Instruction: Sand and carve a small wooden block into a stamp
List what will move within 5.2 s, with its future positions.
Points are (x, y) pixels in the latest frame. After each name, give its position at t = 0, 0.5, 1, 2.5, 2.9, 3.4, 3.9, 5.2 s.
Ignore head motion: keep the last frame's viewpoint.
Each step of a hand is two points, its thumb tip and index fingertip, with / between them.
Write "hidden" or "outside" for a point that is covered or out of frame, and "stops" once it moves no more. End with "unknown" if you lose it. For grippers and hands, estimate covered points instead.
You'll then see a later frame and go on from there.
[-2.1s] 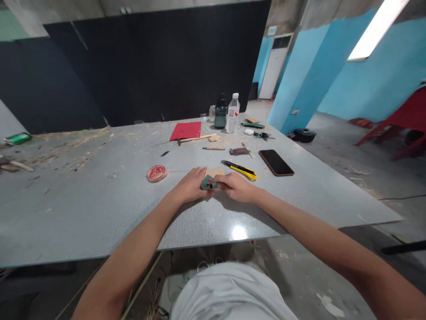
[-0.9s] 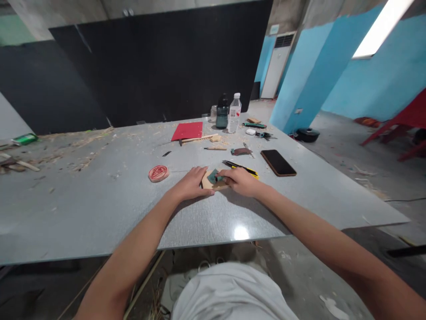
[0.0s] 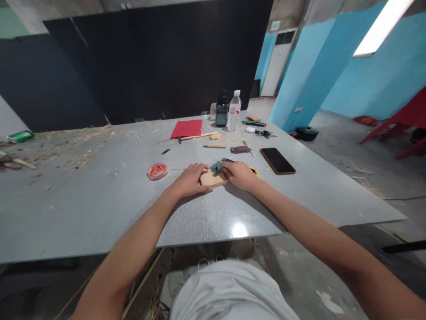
small light wooden block: (213, 178) (213, 178) (209, 176) (215, 182) (214, 184) (216, 184) (209, 183) (214, 188)
folded green sandpaper piece: (217, 167) (216, 169) (210, 180) (222, 167) stops
left hand: (212, 189)/(210, 171) (212, 188)/(207, 175) (209, 188)/(205, 176) (218, 197)/(208, 176) (206, 177)/(205, 176) (215, 188)/(215, 175) (210, 181)/(205, 172) (214, 191)/(217, 186)
right hand: (226, 170)/(221, 169) (226, 173)/(221, 171) (222, 184)/(212, 182) (227, 170)/(221, 167) stops

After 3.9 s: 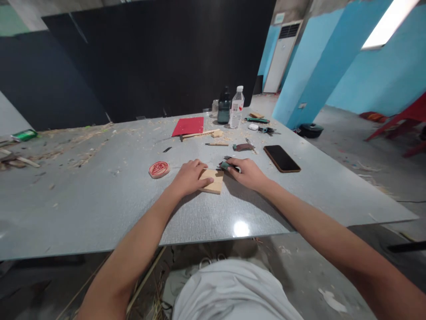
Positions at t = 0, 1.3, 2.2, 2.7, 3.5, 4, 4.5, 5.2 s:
folded green sandpaper piece: (224, 165) (225, 163) (224, 164) (215, 180) (216, 182) (216, 168) (217, 166) (215, 173)
left hand: (212, 179)/(208, 171) (217, 190)/(220, 184) (215, 191)/(207, 170) (219, 194)/(212, 161) stops
right hand: (229, 168)/(223, 166) (230, 167)/(224, 165) (229, 167)/(223, 165) (224, 182)/(215, 181) (225, 181)/(216, 180) (225, 173)/(217, 173) (226, 171)/(218, 170) (225, 175)/(216, 175)

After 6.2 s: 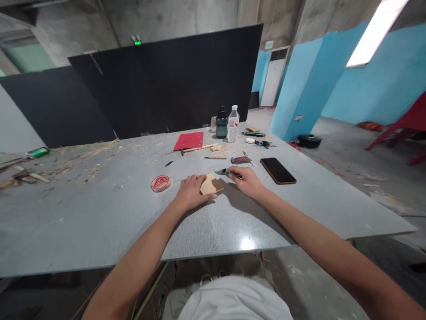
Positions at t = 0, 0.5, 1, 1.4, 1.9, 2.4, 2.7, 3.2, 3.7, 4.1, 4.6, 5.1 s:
small light wooden block: (210, 185) (218, 197) (219, 198) (213, 193) (210, 195) (210, 194) (211, 193) stops
folded green sandpaper piece: (222, 172) (224, 172) (224, 176) (224, 177) (224, 177) (224, 177) (224, 178) (223, 180) (212, 183) (213, 184) (213, 190) (215, 179)
left hand: (215, 194)/(207, 179) (213, 193)/(212, 193) (216, 195)/(215, 196) (208, 188)/(210, 190) (207, 188)/(207, 190) (203, 189)/(207, 189) (205, 188)/(208, 187) (212, 205)/(209, 183) (215, 203)/(209, 186) (215, 204)/(209, 177) (206, 201)/(204, 184) (206, 202)/(203, 186)
right hand: (229, 176)/(223, 175) (230, 176)/(224, 173) (228, 179)/(222, 177) (228, 179)/(223, 179) (227, 180)/(222, 178) (227, 180)/(222, 179) (227, 180)/(221, 178) (225, 182)/(218, 180) (221, 189)/(212, 188) (223, 190)/(213, 189) (223, 191)/(213, 190) (223, 187)/(215, 188)

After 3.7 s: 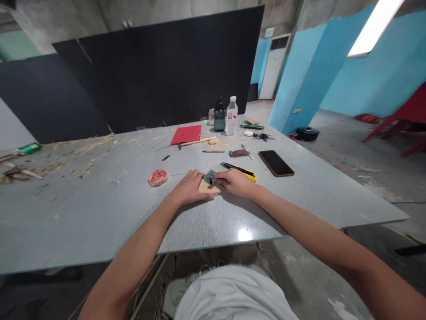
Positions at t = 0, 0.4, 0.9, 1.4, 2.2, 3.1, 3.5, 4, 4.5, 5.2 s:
folded green sandpaper piece: (210, 178) (211, 178) (211, 185) (213, 174) (214, 176) (207, 188) (207, 187) (212, 178) (210, 181) (215, 176)
left hand: (213, 197)/(207, 181) (214, 199)/(207, 172) (204, 196)/(201, 179) stops

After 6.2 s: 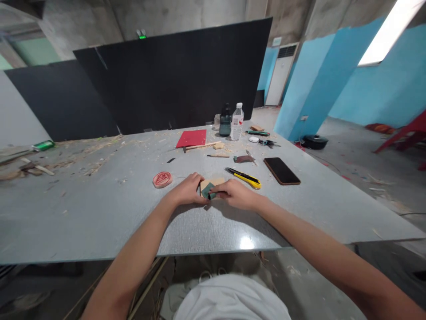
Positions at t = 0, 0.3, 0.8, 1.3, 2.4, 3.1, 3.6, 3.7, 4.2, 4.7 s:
folded green sandpaper piece: (209, 191) (214, 183) (210, 189) (210, 190) (215, 183) (218, 179) (217, 180) (213, 187) (211, 190) (216, 181)
right hand: (219, 193)/(210, 193) (223, 188)/(213, 188) (220, 191)/(211, 191) (221, 190)/(213, 190) (223, 188)/(214, 188) (224, 184)/(218, 184) (225, 186)/(217, 186) (222, 191)/(213, 191) (222, 191)/(214, 191) (224, 187)/(215, 187)

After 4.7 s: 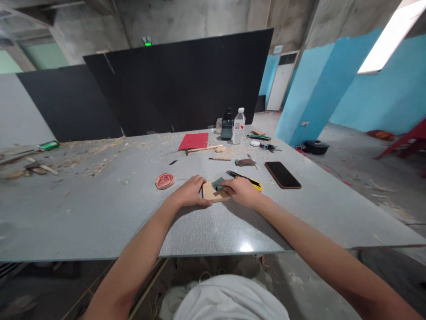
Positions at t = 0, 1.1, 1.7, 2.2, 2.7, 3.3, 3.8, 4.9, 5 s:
folded green sandpaper piece: (218, 184) (214, 191) (220, 186) (215, 190) (217, 190) (215, 188) (213, 192) (225, 173) (224, 175)
right hand: (226, 190)/(218, 189) (226, 194)/(216, 193) (227, 191)/(220, 191) (226, 195)/(217, 195) (224, 193)/(217, 194) (222, 189)/(216, 191) (220, 192)/(214, 194) (229, 173)/(224, 173) (228, 173)/(223, 172)

